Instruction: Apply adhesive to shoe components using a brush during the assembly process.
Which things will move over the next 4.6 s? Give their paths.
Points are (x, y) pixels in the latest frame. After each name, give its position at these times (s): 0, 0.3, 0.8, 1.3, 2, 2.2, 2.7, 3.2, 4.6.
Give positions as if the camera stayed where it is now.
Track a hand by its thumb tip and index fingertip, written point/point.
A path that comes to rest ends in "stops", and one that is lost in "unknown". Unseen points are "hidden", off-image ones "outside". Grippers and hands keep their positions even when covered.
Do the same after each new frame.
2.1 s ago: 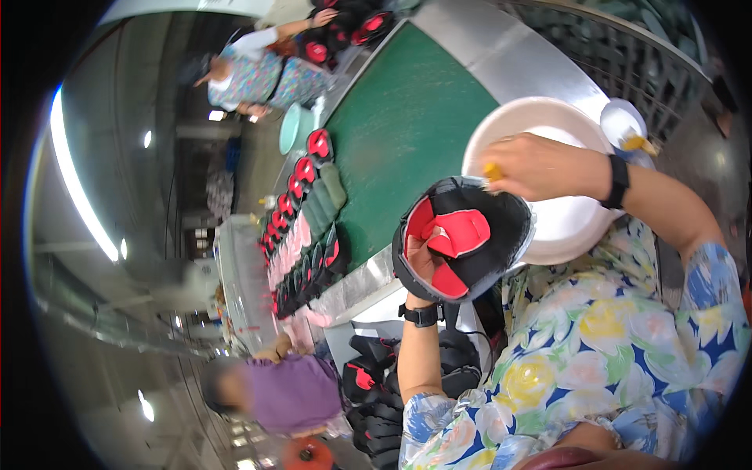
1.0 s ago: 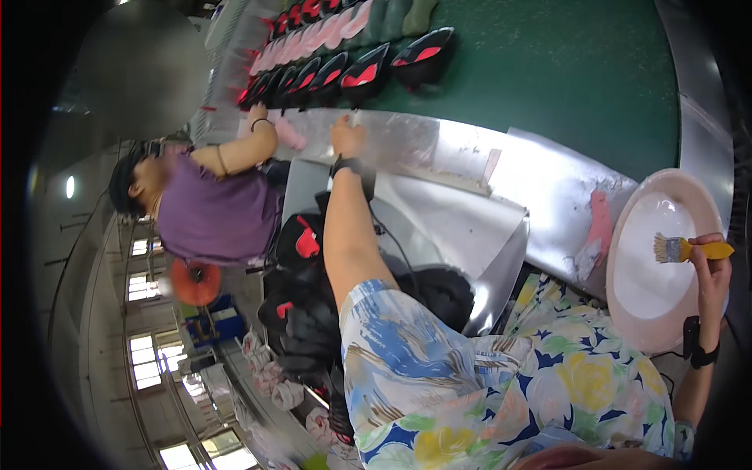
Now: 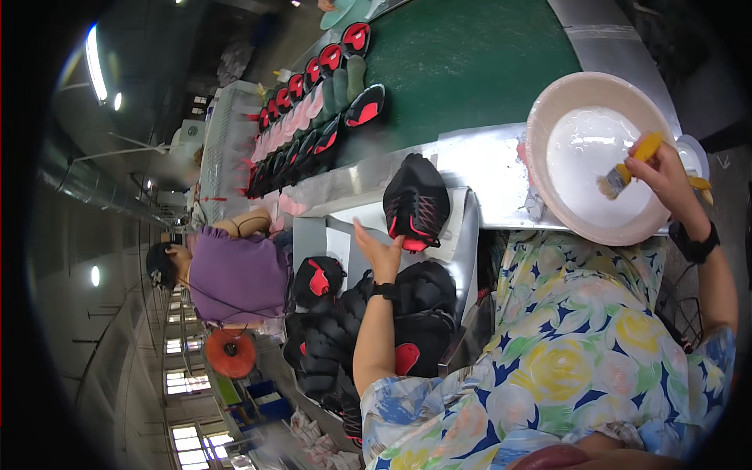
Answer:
yellow-handled glue brush: (630, 166) (571, 135) (604, 121) (611, 92) (595, 132) (611, 119) (569, 131) (607, 121) (624, 151)
black shoe upper with red lining: (416, 202) (438, 193) (543, 146) (644, 99) (664, 84) (595, 143) (619, 199) (635, 186) (380, 110)
left hand: (397, 236)/(364, 223) (414, 223)/(432, 195) (428, 147)/(432, 122) (467, 103)/(455, 80) (483, 131)/(443, 90) (486, 140)/(488, 122) (542, 198)/(544, 182) (525, 170)/(524, 155) (395, 144)/(379, 134)
right hand: (631, 160)/(632, 155) (564, 140)/(573, 135) (602, 137)/(605, 125) (604, 94)/(616, 99) (588, 129)/(588, 138) (603, 129)/(609, 117) (564, 151)/(572, 135) (600, 139)/(607, 128) (625, 143)/(629, 140)

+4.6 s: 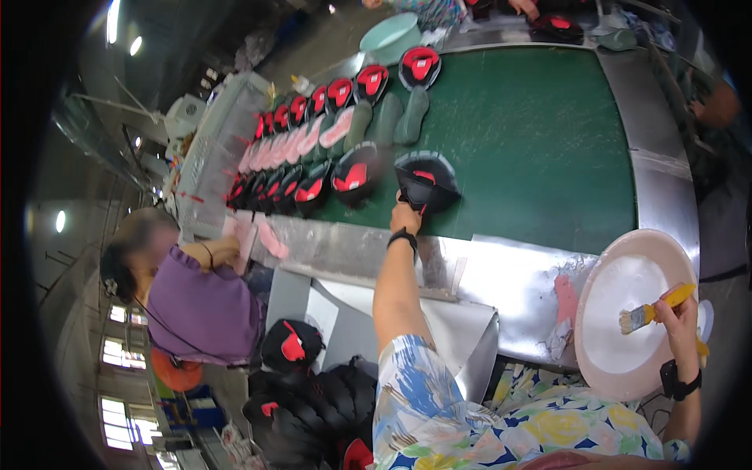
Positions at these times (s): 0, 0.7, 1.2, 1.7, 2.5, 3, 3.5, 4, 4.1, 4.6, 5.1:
yellow-handled glue brush: (656, 309) (642, 323) (650, 334) (654, 337) (616, 290) (650, 285) (649, 287) (620, 305) (612, 309) (592, 314) (672, 281)
black shoe upper with red lining: (425, 182) (425, 209) stops
black shoe upper with red lining: (291, 345) (295, 335) (329, 278) (486, 293) (509, 308) (515, 283) (585, 315) (499, 277) (495, 282) (511, 297) (587, 316)
left hand: (415, 208)/(399, 191) (324, 339)/(291, 330) (325, 290)/(327, 284) (436, 314)/(441, 309) (477, 322)/(509, 307) (462, 251)/(472, 235) (538, 274)/(522, 240) (465, 257)/(452, 228) (463, 258)/(449, 228) (480, 258)/(470, 223) (547, 271)/(551, 236)
right hand: (660, 304)/(663, 300) (648, 315)/(651, 311) (651, 333)/(655, 326) (651, 337)/(654, 330) (610, 298)/(617, 292) (644, 292)/(642, 283) (640, 302)/(635, 291) (612, 321)/(617, 309) (605, 326)/(610, 313) (600, 328)/(597, 316) (666, 296)/(669, 283)

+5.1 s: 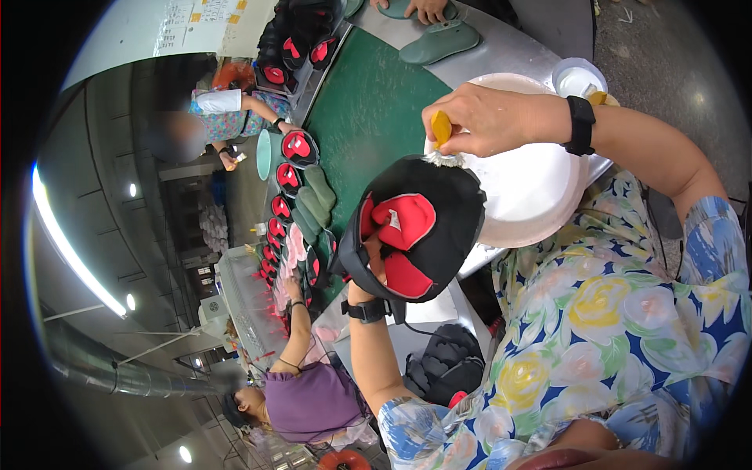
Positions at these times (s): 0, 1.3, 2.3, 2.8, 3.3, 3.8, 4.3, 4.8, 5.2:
yellow-handled glue brush: (442, 135) (446, 193) (460, 161) (453, 174) (471, 243) (492, 153) (506, 151) (510, 162) (536, 169)
black shoe upper with red lining: (411, 229) (463, 251) (449, 239) (454, 246) (400, 221) (348, 242) (332, 251) (323, 260) (323, 260)
left hand: (385, 225)/(375, 205) (426, 221)/(423, 207) (430, 230)/(430, 218) (422, 235)/(412, 216) (391, 231)/(384, 222) (352, 254)/(349, 250) (365, 259)/(364, 259) (404, 324)/(389, 315) (429, 339)/(422, 332)
right hand: (449, 149)/(445, 138) (453, 210)/(446, 204) (460, 172)/(455, 166) (462, 183)/(455, 174) (477, 246)/(468, 241) (501, 158)/(492, 151) (509, 152)/(507, 143) (515, 163)/(509, 155) (540, 173)/(533, 164)

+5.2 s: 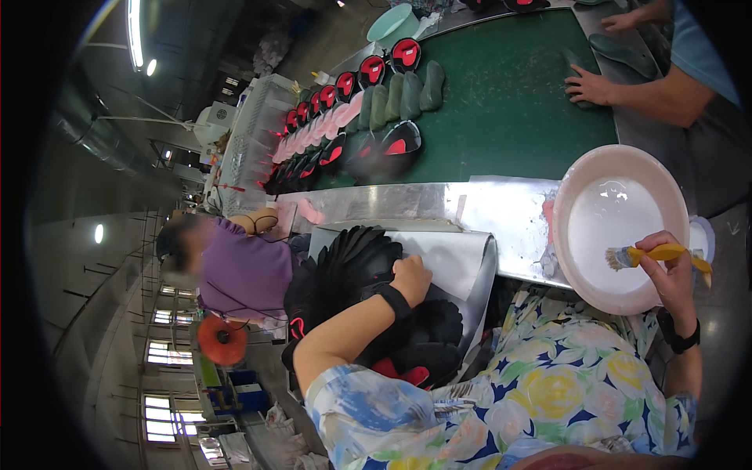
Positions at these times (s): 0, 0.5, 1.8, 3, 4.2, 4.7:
yellow-handled glue brush: (644, 255) (643, 257) (630, 224) (591, 240) (624, 177) (645, 183)
stack of black shoe uppers: (425, 327) (444, 258) (471, 259) (491, 250) stops
black shoe upper with red lining: hidden hidden hidden (312, 222) (537, 146) (542, 198)
left hand: (419, 292)/(417, 281) (428, 226)/(424, 198) (459, 310)/(453, 261) (300, 238)/(280, 210) (523, 158)/(508, 129) (523, 173)/(524, 160)
right hand: (644, 259)/(645, 250) (644, 262)/(646, 251) (630, 223)/(632, 213) (594, 250)/(594, 240) (627, 171)/(628, 177) (639, 192)/(646, 179)

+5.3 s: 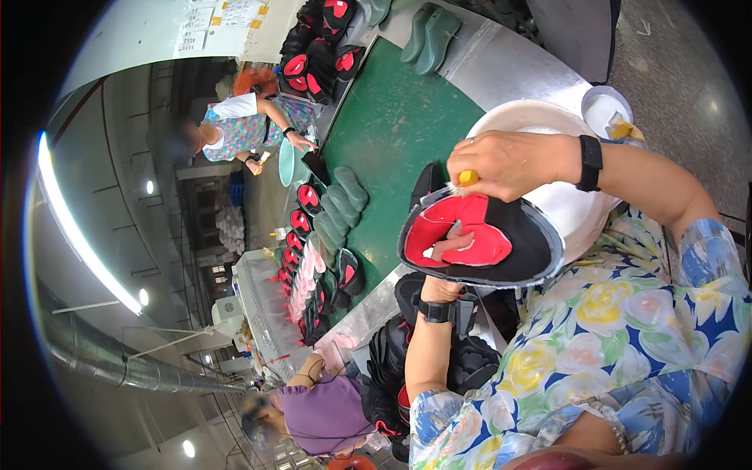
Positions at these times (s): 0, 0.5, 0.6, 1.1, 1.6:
yellow-handled glue brush: (464, 180) (482, 181) (498, 181) (469, 187) (464, 200)
black shoe upper with red lining: (479, 239) (470, 232) (464, 232) (506, 263) (510, 259)
left hand: (471, 239)/(471, 221) (448, 232)/(442, 217) (446, 238)/(440, 224) (496, 260)/(496, 243) (494, 256)/(491, 230)
right hand: (469, 196)/(467, 183) (486, 199)/(484, 181) (502, 193)/(499, 178) (459, 214)/(455, 204) (464, 219)/(463, 207)

